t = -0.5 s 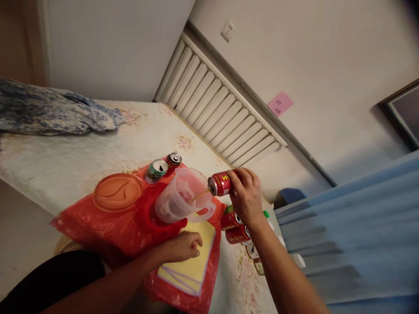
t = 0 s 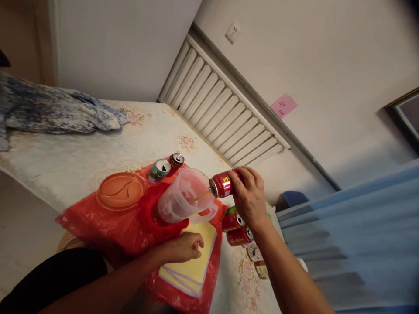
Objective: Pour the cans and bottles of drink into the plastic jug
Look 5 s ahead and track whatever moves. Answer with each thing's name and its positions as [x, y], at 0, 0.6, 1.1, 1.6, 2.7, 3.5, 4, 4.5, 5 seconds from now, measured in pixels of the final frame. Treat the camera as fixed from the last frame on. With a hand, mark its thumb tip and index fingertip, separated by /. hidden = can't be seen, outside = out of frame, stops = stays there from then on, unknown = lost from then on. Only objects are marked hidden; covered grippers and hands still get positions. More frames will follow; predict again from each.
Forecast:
red drink can: [224, 184] [222, 183] [218, 184] [221, 175] [189, 163] stops
red drink can: [239, 236] [239, 236] [239, 236] [239, 236] [239, 236] [244, 234] [244, 226] [229, 189] [222, 185]
right hand: [235, 184]/[227, 171] [232, 183]/[225, 171] [229, 183]/[222, 171] [215, 183]/[220, 171] [201, 189]/[204, 182] [237, 232]/[245, 233] [235, 229]/[247, 219] [231, 198]/[236, 178] [230, 186]/[226, 172]

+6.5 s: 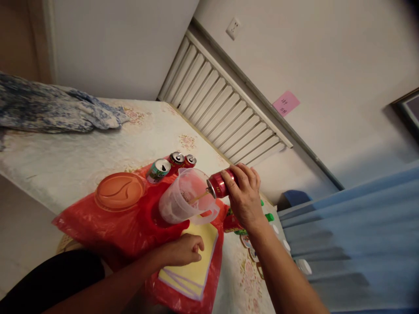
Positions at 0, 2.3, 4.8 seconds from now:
red drink can: [222, 183] [190, 173] [190, 173]
red drink can: [231, 223] [231, 223] [226, 184]
right hand: [230, 184]/[221, 172] [210, 199]/[213, 194] [236, 186]/[229, 172]

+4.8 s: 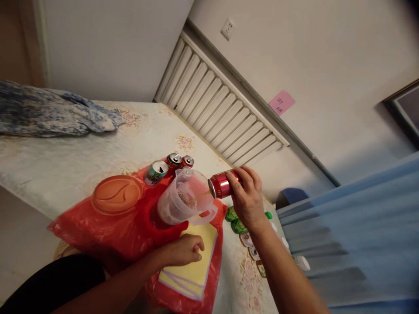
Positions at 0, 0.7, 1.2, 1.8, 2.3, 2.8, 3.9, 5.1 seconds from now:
red drink can: [223, 184] [218, 184] [207, 178] [200, 175] stops
slim clear bottle with green neck band: [284, 264] [284, 264] [284, 264] [284, 264] [284, 264] [281, 265] [246, 276] [230, 263]
white bottle cap: [303, 263] [303, 263] [303, 263] [303, 263] [303, 263] [299, 256] [254, 283] [219, 272]
left hand: [197, 259]/[203, 254] [196, 260]/[202, 254] [196, 260]/[202, 253] [197, 251]/[200, 248] [198, 245]/[196, 242] [205, 249]/[200, 247] [241, 262]/[228, 258] [214, 252]/[202, 252]
right hand: [233, 186]/[226, 172] [222, 189]/[223, 172] [199, 183]/[204, 178] [206, 200]/[214, 191] [279, 276]/[290, 276] [274, 265]/[277, 261] [232, 281]/[239, 258] [219, 266]/[223, 245]

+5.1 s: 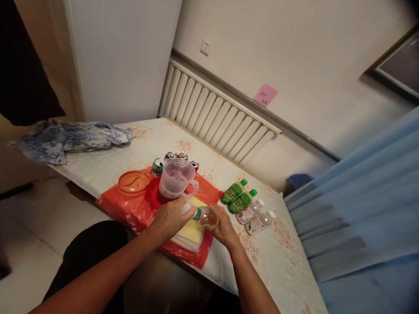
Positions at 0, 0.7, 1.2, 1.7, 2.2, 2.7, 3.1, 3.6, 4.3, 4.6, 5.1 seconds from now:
slim clear bottle with green neck band: [207, 217] [208, 221] [218, 190] [216, 175] [213, 170] [209, 164] [205, 166] [210, 185] [214, 216] [213, 217] [218, 209]
white bottle cap: [187, 209] [187, 211] [186, 217] [180, 218] [180, 218] [181, 219] [180, 219] [183, 207] [199, 208] [202, 208] [222, 191]
left hand: [192, 207]/[185, 210] [190, 214]/[194, 204] [188, 224]/[189, 215] [187, 224]/[182, 220] [186, 225]/[182, 220] [186, 225]/[182, 220] [186, 226]/[182, 221] [186, 214]/[185, 206] [194, 210]/[202, 199] [197, 209]/[204, 199] [204, 210]/[206, 199]
right hand: [203, 223]/[204, 209] [202, 229]/[205, 215] [219, 198]/[221, 184] [222, 180]/[217, 167] [223, 171]/[215, 161] [215, 161]/[206, 156] [212, 162]/[204, 157] [208, 194]/[211, 178] [208, 222]/[212, 206] [207, 227]/[211, 207] [214, 217]/[217, 199]

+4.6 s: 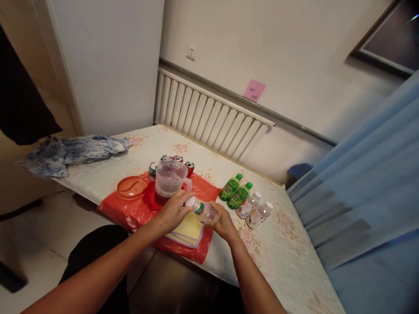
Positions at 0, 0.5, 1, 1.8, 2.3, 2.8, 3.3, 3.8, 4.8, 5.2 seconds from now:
slim clear bottle with green neck band: [207, 212] [212, 203] [207, 172] [199, 166] stops
wide clear bottle with white label: [259, 215] [259, 215] [259, 215] [259, 215] [259, 215] [262, 212] [244, 225] [222, 230] [202, 175] [197, 168]
white bottle cap: [191, 202] [212, 186] [214, 160] [204, 156] stops
white bottle cap: [269, 205] [269, 205] [269, 205] [269, 205] [269, 205] [269, 204] [249, 212] [223, 221] [182, 218] [181, 219]
left hand: [189, 206]/[197, 195] [198, 206]/[200, 195] [190, 220]/[193, 221] [190, 221]/[192, 222] [192, 218]/[192, 221] [193, 218]/[193, 220] [207, 219]/[210, 213] [217, 225]/[225, 219] [189, 220]/[186, 219] [188, 221]/[185, 222]
right hand: [202, 222]/[205, 203] [208, 212]/[211, 195] [203, 177]/[207, 171] [196, 173]/[205, 166] [231, 212]/[237, 208] [255, 212]/[262, 211] [238, 228]/[244, 219] [215, 238]/[219, 221] [209, 183]/[206, 170] [207, 172]/[201, 161]

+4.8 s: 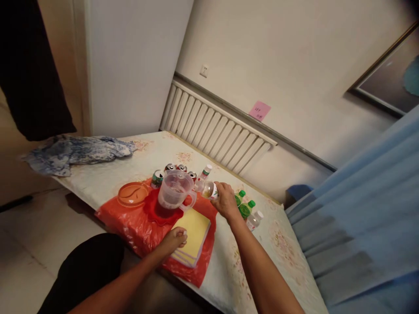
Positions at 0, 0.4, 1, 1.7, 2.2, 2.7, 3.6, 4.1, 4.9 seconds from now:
wide clear bottle with white label: [210, 189] [206, 182] [210, 176] [210, 172] [207, 178] [208, 201] [209, 225] [211, 231] [217, 219]
white bottle cap: [185, 234] [184, 234] [183, 233] [184, 234] [183, 231] [186, 212] [202, 219] [206, 223] [223, 204]
left hand: [190, 236]/[186, 234] [189, 236]/[185, 237] [189, 236]/[185, 236] [189, 236]/[185, 236] [189, 233]/[185, 233] [189, 218]/[189, 207] [199, 222]/[203, 212] [202, 228]/[207, 219] [192, 238]/[195, 235]
right hand: [215, 198]/[212, 184] [214, 186]/[209, 175] [212, 178]/[205, 171] [205, 173]/[200, 170] [209, 180]/[202, 172] [209, 209]/[206, 195] [209, 234]/[209, 218] [210, 242]/[210, 223] [213, 226]/[218, 209]

